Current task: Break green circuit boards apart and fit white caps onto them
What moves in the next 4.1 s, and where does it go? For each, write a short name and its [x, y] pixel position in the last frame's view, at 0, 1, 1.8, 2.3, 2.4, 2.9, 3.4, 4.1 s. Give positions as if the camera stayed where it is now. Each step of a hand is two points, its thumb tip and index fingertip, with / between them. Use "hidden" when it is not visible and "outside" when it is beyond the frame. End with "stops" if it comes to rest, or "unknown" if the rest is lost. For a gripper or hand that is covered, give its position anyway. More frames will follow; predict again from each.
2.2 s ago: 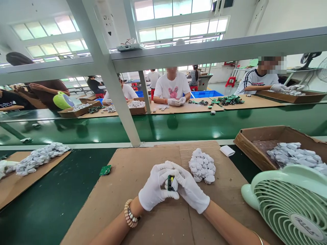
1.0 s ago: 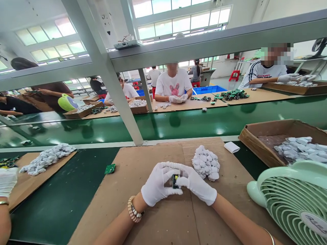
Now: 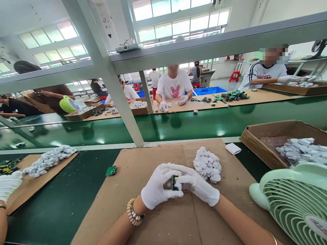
green circuit board: [175, 182] [173, 179] [176, 182] [171, 177] [171, 175] [171, 177] [171, 179] [172, 181]
white plastic cap: [177, 181] [177, 177] [176, 176] [176, 175] [175, 174] [174, 176] stops
left hand: [184, 194]/[181, 176] [185, 189]/[179, 170] [177, 181]/[178, 170] [178, 179]/[173, 163] [179, 179]/[172, 162] [175, 175]/[177, 165] [180, 181]/[176, 165] [177, 180]/[177, 167]
right hand: [176, 181]/[163, 165] [179, 169]/[170, 159] [178, 174]/[176, 177] [180, 164]/[178, 179] [177, 168]/[174, 174] [175, 168]/[171, 160] [175, 168]/[176, 155] [173, 171]/[170, 159]

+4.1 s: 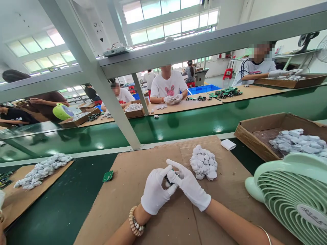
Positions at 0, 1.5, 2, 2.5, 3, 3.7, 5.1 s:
left hand: [173, 180]/[173, 167] [176, 190]/[175, 173] [175, 191]/[174, 173] [177, 192]/[176, 175] [175, 184]/[172, 178] [176, 184]/[173, 171] [182, 194]/[177, 169]
right hand: [168, 172]/[166, 160] [173, 181]/[165, 163] [176, 181]/[164, 162] [173, 186]/[162, 169] [173, 185]/[164, 165] [170, 177]/[164, 162] [174, 168]/[165, 161]

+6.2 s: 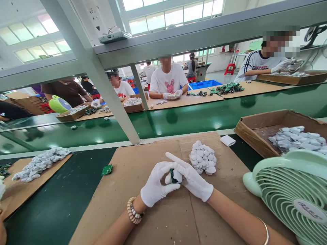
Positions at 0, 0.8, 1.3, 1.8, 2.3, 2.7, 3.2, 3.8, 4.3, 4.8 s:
white plastic cap: [177, 176] [176, 169] [177, 169] [177, 170] [177, 174] [175, 173] [175, 173] [172, 174] stops
left hand: [179, 184]/[177, 166] [173, 173]/[171, 163] [172, 174]/[173, 165] [177, 176]/[174, 164] [177, 177]/[174, 166] [177, 177]/[173, 166] [177, 177]/[173, 166] [176, 176]/[176, 166] [174, 176]/[174, 166] [176, 177]/[176, 169]
right hand: [174, 162]/[167, 153] [173, 163]/[164, 157] [175, 161]/[165, 158] [174, 165]/[167, 157] [175, 160]/[166, 158] stops

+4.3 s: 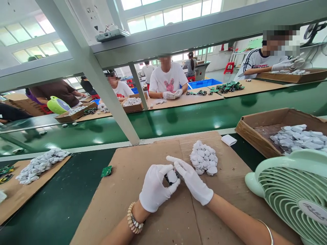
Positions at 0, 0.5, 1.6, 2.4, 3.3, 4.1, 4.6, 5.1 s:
green circuit board: [169, 180] [169, 180] [170, 173] [171, 181] [171, 184] [169, 178] [172, 178] [175, 174]
white plastic cap: [172, 176] [172, 177] [172, 178] [170, 179] [173, 183] [173, 176] [175, 174] [178, 172]
left hand: [175, 177]/[175, 166] [177, 178]/[177, 170] [177, 184]/[172, 164] [177, 189]/[175, 171] [179, 190]/[180, 173] [177, 180]/[176, 167] [177, 179]/[174, 162] [179, 181]/[172, 158]
right hand: [173, 162]/[167, 157] [171, 167]/[166, 160] [176, 170]/[168, 158] [174, 179]/[165, 160] unknown

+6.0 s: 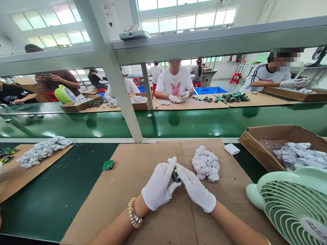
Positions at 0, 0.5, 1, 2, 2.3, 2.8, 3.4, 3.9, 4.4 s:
green circuit board: [176, 176] [173, 174] [172, 159] [169, 134] stops
green circuit board: [108, 165] [108, 165] [108, 165] [126, 158] [174, 158] [176, 163] [178, 162] [178, 161] [175, 163]
white plastic cap: hidden hidden hidden hidden hidden hidden [193, 165] [183, 165] [180, 165]
left hand: [178, 181]/[175, 158] [178, 180]/[175, 157] [169, 169]/[157, 144] [122, 161]/[125, 153] [172, 158]/[173, 150] [177, 161]/[174, 156] [178, 159]/[177, 153] [180, 161]/[179, 153] [183, 167]/[180, 155]
right hand: [177, 170]/[168, 160] [178, 167]/[169, 157] [172, 156]/[169, 145] [200, 153]/[198, 147] [201, 153]/[200, 149] [199, 152]/[197, 151] [189, 155]/[188, 158] [184, 167]/[182, 154] [181, 168]/[181, 151]

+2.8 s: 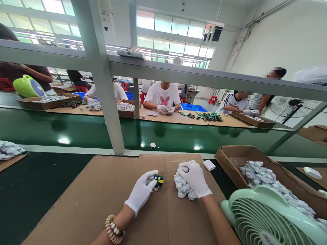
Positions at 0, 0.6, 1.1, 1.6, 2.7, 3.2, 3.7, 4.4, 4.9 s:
green circuit board: [158, 180] [161, 180] [162, 179] [158, 181] [158, 181] [157, 183] [164, 178] [165, 193] [165, 193]
white plastic cap: hidden [176, 184] [167, 183] [163, 184] hidden hidden [169, 178] [170, 193] [170, 193]
left hand: [160, 179]/[158, 172] [161, 178]/[161, 169] [164, 179]/[163, 170] [166, 187]/[164, 172] [161, 180]/[159, 174] [163, 183]/[161, 173] [166, 193]/[161, 169] [167, 198]/[170, 181] [168, 200]/[170, 181]
right hand: [182, 169]/[179, 167] [173, 173]/[172, 175] [167, 185]/[167, 172] [164, 187]/[165, 168] [164, 190]/[169, 168] [160, 193]/[159, 175] [163, 186]/[166, 177] [168, 192]/[163, 179] [166, 191]/[164, 181]

